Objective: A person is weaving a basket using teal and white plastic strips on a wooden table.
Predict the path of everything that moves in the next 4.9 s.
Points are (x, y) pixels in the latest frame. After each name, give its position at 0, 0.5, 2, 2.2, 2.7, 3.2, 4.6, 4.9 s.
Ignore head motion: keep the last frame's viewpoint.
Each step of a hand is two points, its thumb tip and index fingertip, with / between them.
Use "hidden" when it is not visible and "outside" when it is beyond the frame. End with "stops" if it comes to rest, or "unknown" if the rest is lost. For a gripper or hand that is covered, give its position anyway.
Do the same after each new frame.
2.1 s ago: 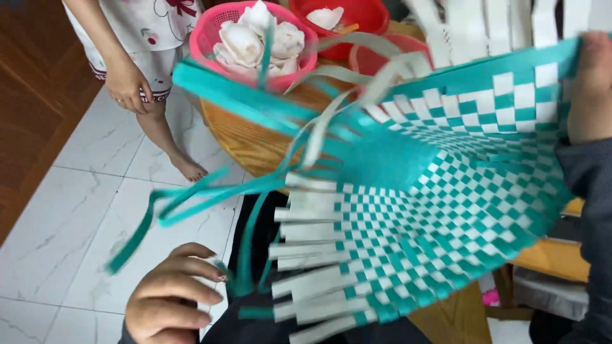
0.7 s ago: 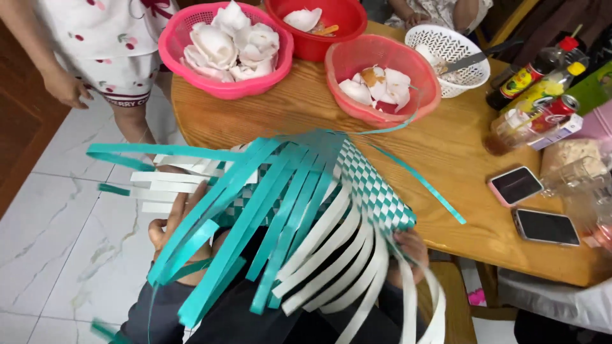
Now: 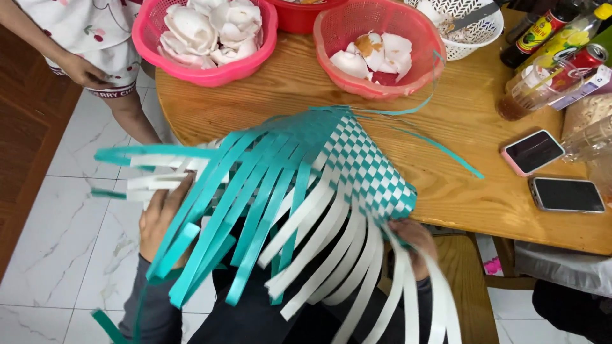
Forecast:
teal and white woven basket: (296, 182) (321, 176) (318, 199) (318, 191) (311, 195) (313, 205) (317, 215) (319, 211)
left hand: (198, 207)/(190, 174) (159, 148)/(171, 165) (221, 115)/(214, 106) (215, 111)/(209, 102) (227, 124)/(222, 114) (231, 184)/(228, 174) (261, 207)/(260, 196) (261, 195)/(262, 184)
right hand: (426, 213)/(435, 201) (521, 135)/(520, 144) (427, 133)/(439, 148) (428, 129)/(444, 126) (351, 185)/(351, 164) (343, 147)/(343, 146) (346, 156)/(316, 146) (331, 160)/(309, 152)

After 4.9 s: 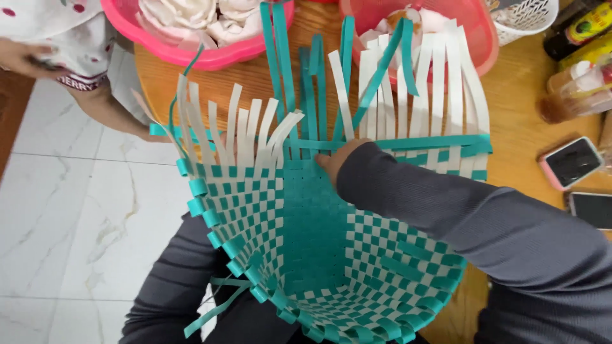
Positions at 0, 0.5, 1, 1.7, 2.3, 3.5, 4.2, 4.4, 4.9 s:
teal and white woven basket: (325, 229) (326, 231) (332, 230) (341, 240) (361, 242) (364, 232) (366, 237) (363, 242) (375, 244)
left hand: (257, 205)/(257, 192) (235, 164)/(235, 152) (200, 166)/(200, 158) (256, 297)/(275, 236) (279, 337)/(295, 301) (230, 207)/(233, 191) (222, 219)/(225, 210) (183, 212)/(188, 207) (333, 264)/(330, 264)
right hand: (344, 176)/(316, 162) (278, 177)/(284, 167) (271, 189)/(287, 172) (285, 189)/(289, 168) (313, 216)/(314, 180) (307, 215)/(315, 192) (310, 213)/(318, 186) (309, 210)/(317, 185) (314, 190)/(318, 185)

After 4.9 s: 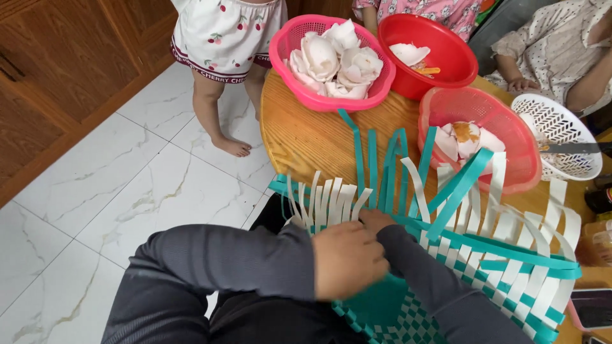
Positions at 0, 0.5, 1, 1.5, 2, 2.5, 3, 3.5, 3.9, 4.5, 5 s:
left hand: (380, 262)/(378, 261) (343, 236)/(346, 225) (349, 229)/(356, 220) (348, 216)/(346, 216) (349, 221)/(349, 217) (350, 264)/(350, 244) (342, 270)/(347, 243) (346, 271)/(347, 235) (345, 264)/(345, 239) (348, 245)/(333, 233) (346, 238)/(329, 246)
right hand: (356, 226)/(360, 224) (348, 241)/(352, 220) (353, 239)/(357, 221) (345, 241)/(355, 228) (343, 232)/(354, 229) (355, 223)/(367, 230) (354, 220)/(368, 229) (355, 225)/(356, 222) (351, 222)/(363, 233) stops

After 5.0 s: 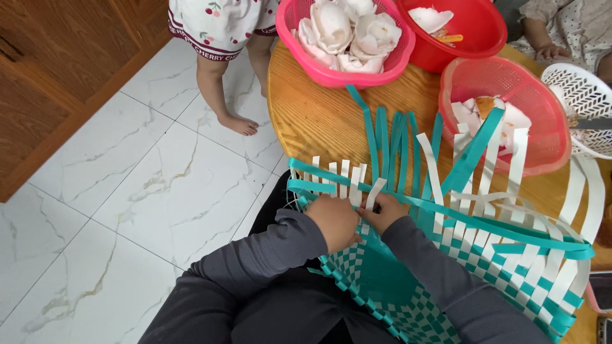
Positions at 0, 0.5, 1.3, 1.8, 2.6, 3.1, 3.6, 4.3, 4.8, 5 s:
teal and white woven basket: (406, 263) (404, 262) (405, 268) (406, 262) (414, 269) (397, 262) (390, 255) (394, 265) (390, 268) (389, 271)
left hand: (359, 222)/(340, 231) (362, 239)/(341, 232) (359, 262)/(339, 242) (351, 269)/(350, 238) (345, 255)/(324, 266) (297, 274)/(300, 253) (321, 229)/(314, 214) (342, 220)/(340, 193) (317, 202)/(331, 181) (317, 197)/(326, 192)
right hand: (359, 207)/(366, 208) (355, 211)/(357, 207) (351, 214)/(358, 209) (358, 213)/(361, 211) (394, 204)/(398, 202) (356, 195)/(357, 195) (345, 203)/(348, 201) (356, 203)/(362, 196) (362, 209)/(364, 201) (361, 212)/(365, 207)

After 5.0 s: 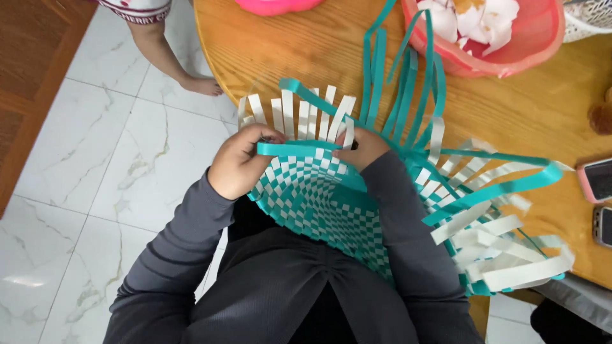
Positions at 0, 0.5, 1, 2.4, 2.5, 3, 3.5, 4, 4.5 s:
teal and white woven basket: (368, 205) (368, 198) (360, 200) (386, 201) (385, 202) (385, 201) (382, 201) (378, 204) (383, 204)
left hand: (274, 145)/(282, 137) (247, 138)/(225, 111) (249, 159)/(248, 160) (267, 178)/(258, 186) (267, 178)/(258, 186) (266, 177)/(260, 188) (257, 192)/(256, 175) (262, 193)/(246, 173) (333, 156)/(334, 150)
right hand: (333, 150)/(338, 144) (331, 152)/(338, 139) (335, 158)/(343, 144) (309, 168)/(310, 150) (309, 168)/(309, 153) (306, 168)/(312, 154) (312, 164)/(317, 151) (318, 155)/(316, 147) (328, 158)/(324, 169)

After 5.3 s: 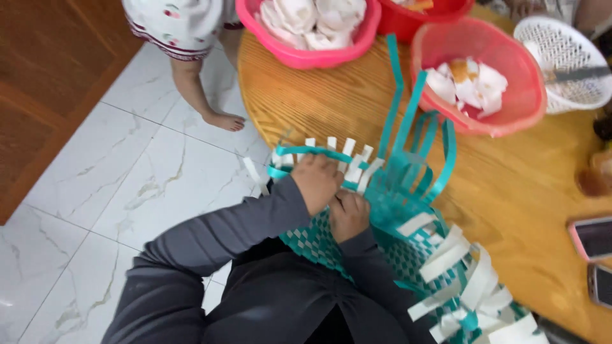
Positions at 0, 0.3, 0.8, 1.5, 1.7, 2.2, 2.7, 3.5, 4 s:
teal and white woven basket: (378, 234) (373, 236) (373, 235) (370, 237) (369, 235) (368, 222) (374, 230) (372, 230) (371, 223)
left hand: (338, 182)/(334, 181) (340, 182)/(338, 176) (342, 183)/(338, 183) (351, 173)/(335, 177) (341, 177)/(335, 183) (351, 164)/(348, 160) (352, 166)/(350, 157) (351, 156)/(354, 156) (349, 139)/(346, 145)
right hand: (335, 196)/(327, 199) (328, 206)/(325, 207) (339, 205)/(343, 188) (335, 203)/(343, 193) (336, 204)/(349, 188) (326, 203)/(350, 176) (335, 202)/(355, 185) stops

